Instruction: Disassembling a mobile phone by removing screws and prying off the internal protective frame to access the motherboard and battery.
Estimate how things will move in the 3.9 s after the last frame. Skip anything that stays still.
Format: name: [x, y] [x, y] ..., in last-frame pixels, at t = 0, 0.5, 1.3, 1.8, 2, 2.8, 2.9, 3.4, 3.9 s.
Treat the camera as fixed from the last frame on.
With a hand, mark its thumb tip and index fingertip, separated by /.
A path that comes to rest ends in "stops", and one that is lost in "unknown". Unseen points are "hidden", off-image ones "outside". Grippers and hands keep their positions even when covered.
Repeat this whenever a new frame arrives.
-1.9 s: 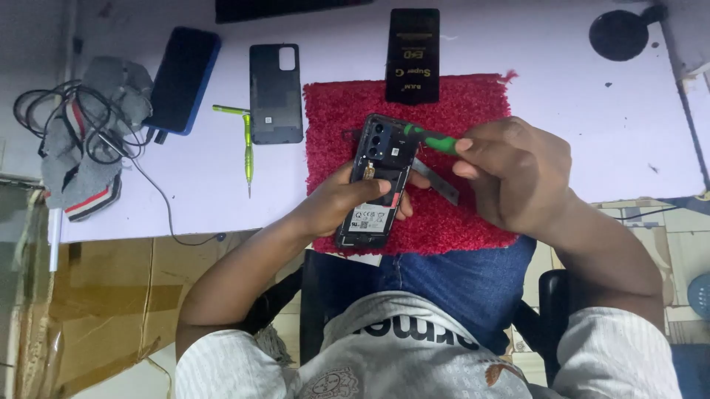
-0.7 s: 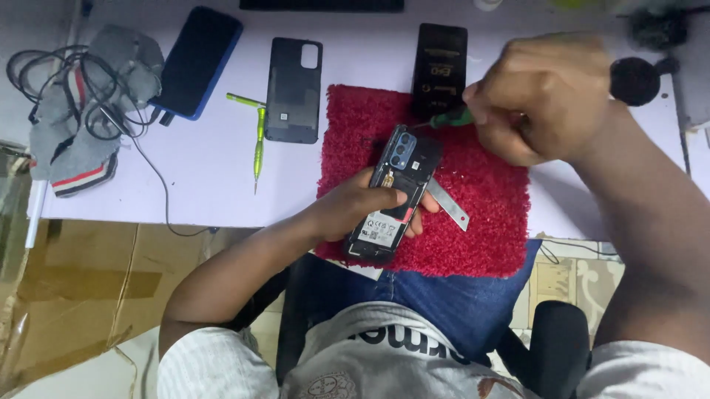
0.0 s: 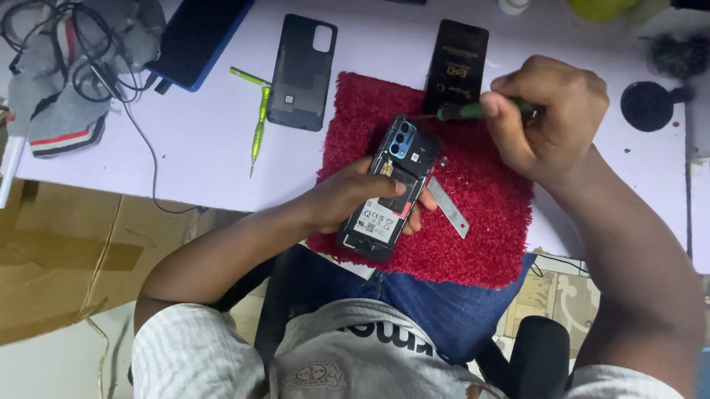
green and black screwdriver: [466, 112] [466, 118] [485, 127] [489, 125] [491, 124] [495, 129] [495, 135] [480, 132] [470, 124]
left hand: [405, 187]/[428, 183] [405, 186]/[428, 188] [410, 192]/[431, 205] [410, 192]/[432, 204] [410, 191]/[432, 204] [411, 196]/[431, 210] [411, 198]/[432, 212] [411, 194]/[431, 207] [408, 191]/[431, 192]
right hand: [487, 95]/[496, 90] [487, 122]/[489, 113] [503, 130]/[521, 120] [508, 127]/[531, 113] [504, 127]/[523, 119] [532, 128]/[529, 114] [499, 158]/[531, 132] [474, 154]/[500, 128] [480, 122]/[493, 122]

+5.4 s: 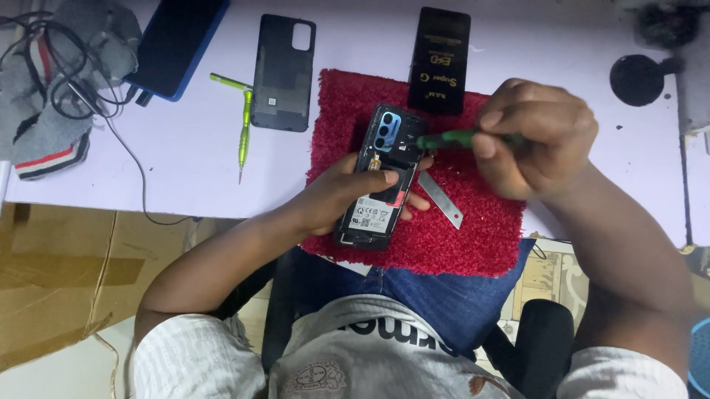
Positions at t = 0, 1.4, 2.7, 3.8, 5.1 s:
green and black screwdriver: [455, 140] [512, 143] [435, 155] [433, 149] [453, 147]
left hand: [397, 176]/[424, 153] [392, 170]/[425, 149] [406, 192]/[420, 195] [351, 144]/[432, 190] [359, 144]/[422, 209]
right hand: [480, 133]/[488, 136] [545, 143]/[554, 124] [441, 160]/[465, 161] [457, 141]/[466, 145] [453, 184]/[465, 140]

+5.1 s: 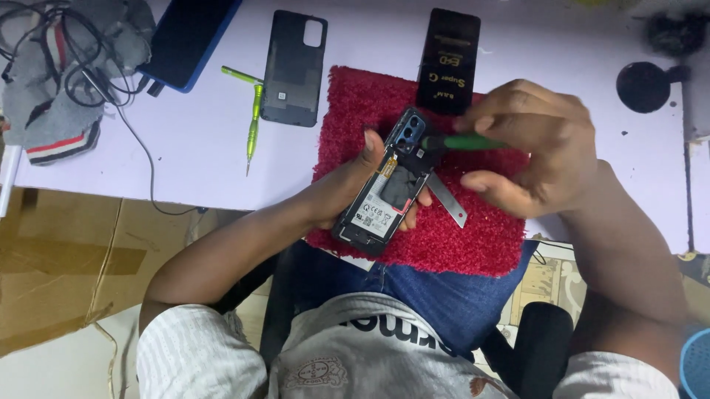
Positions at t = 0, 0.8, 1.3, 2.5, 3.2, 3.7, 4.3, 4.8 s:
opened black smartphone: [388, 182] [381, 181] [383, 181] [385, 185] [384, 185] [386, 185] [386, 185] [381, 170]
green and black screwdriver: [461, 143] [459, 136] [441, 157] [461, 153] [456, 151] [458, 150] [486, 143] [476, 145]
left hand: [369, 138]/[428, 206] [367, 129]/[422, 196] [370, 130]/[427, 186] [373, 120]/[421, 197] [373, 135]/[423, 204] [374, 135]/[423, 204] [374, 137]/[424, 203] [342, 112]/[427, 169]
right hand: [461, 180]/[473, 137] [470, 138]/[473, 111] [431, 180]/[478, 176] [490, 153]/[494, 143] [484, 146]/[488, 144] [488, 148]/[496, 144] [525, 139]/[527, 145] [486, 125]/[492, 126]

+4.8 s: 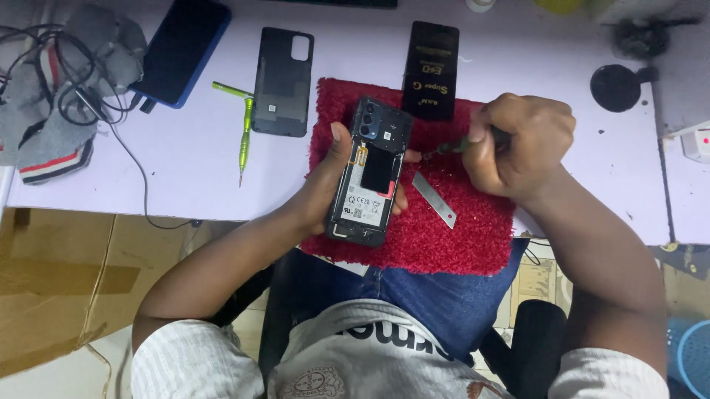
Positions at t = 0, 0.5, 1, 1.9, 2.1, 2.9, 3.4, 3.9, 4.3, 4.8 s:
opened black smartphone: [369, 173] [377, 184] [379, 184] [385, 182] [385, 185] [393, 229] [396, 219] [388, 212] [387, 213] [381, 213]
green and black screwdriver: [459, 146] [445, 160] [480, 143] [503, 98] stops
left hand: [330, 119]/[415, 171] [348, 120]/[433, 175] [364, 142]/[430, 167] [341, 120]/[429, 179] [346, 121]/[431, 186] [358, 161]/[447, 235] [375, 167]/[438, 224] [389, 176]/[417, 229] [405, 179]/[419, 225] [402, 177]/[414, 233]
right hand: [468, 126]/[474, 127] [450, 147]/[463, 159] [511, 120]/[502, 122] [465, 84]/[477, 76] [465, 82]/[477, 76] [464, 78]/[479, 76] [473, 57]/[485, 50] [456, 147]/[442, 143] [438, 161]/[431, 156] [426, 163]/[429, 155]

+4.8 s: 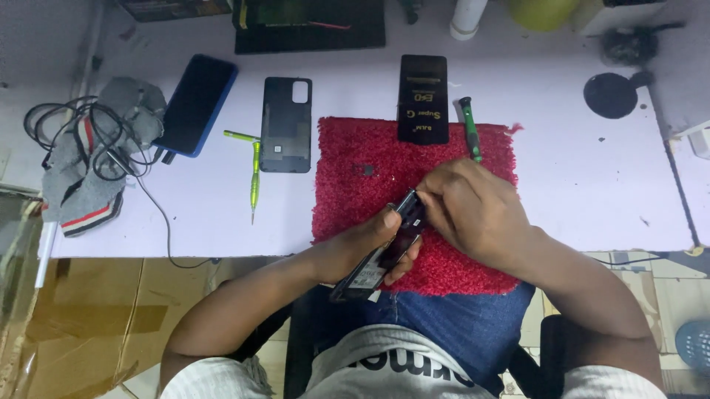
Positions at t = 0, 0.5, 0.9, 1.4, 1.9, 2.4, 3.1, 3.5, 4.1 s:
opened black smartphone: [382, 246] [382, 237] [382, 241] [385, 247] [375, 248] [373, 246] [373, 238] [369, 221] [369, 221]
left hand: [397, 211]/[417, 262] [385, 196]/[411, 255] [380, 204]/[411, 260] [395, 215]/[413, 262] [395, 203]/[405, 263] [390, 196]/[406, 263] [372, 203]/[398, 260] [345, 188]/[419, 201] [345, 178]/[416, 204]
right hand: [419, 195]/[422, 187] [476, 267]/[474, 264] [484, 186]/[513, 202] [432, 201]/[423, 193] [426, 205]/[427, 200] [416, 245]/[408, 235] [464, 172]/[494, 172] [433, 183]/[430, 171] [422, 183]/[426, 180]

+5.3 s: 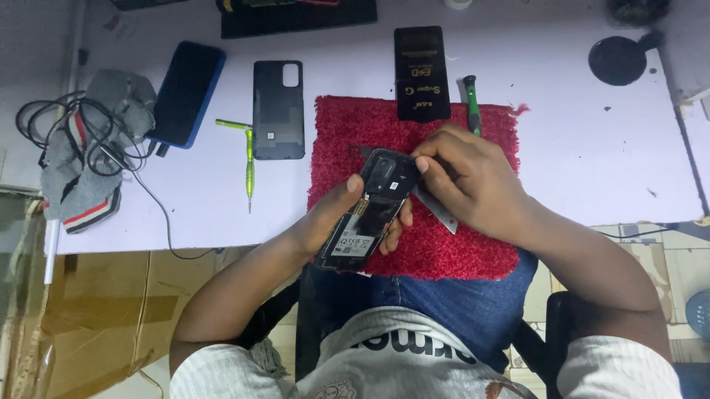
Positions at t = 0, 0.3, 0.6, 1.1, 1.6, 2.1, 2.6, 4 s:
small thin pry tool: [413, 156] [413, 156] [414, 156] [415, 155] [418, 160] [422, 164] [426, 165] [411, 159]
left hand: [356, 167]/[412, 203] [360, 164]/[410, 210] [362, 164]/[411, 212] [362, 161]/[411, 211] [368, 161]/[411, 214] [358, 162]/[410, 212] [359, 177]/[412, 222] [366, 181]/[409, 210]
right hand: [420, 161]/[415, 164] [415, 167]/[410, 166] [417, 171]/[411, 165] [420, 160]/[419, 155] [417, 163]/[422, 161] [426, 156]/[428, 156] [430, 166]/[431, 171] [415, 167]/[416, 161]

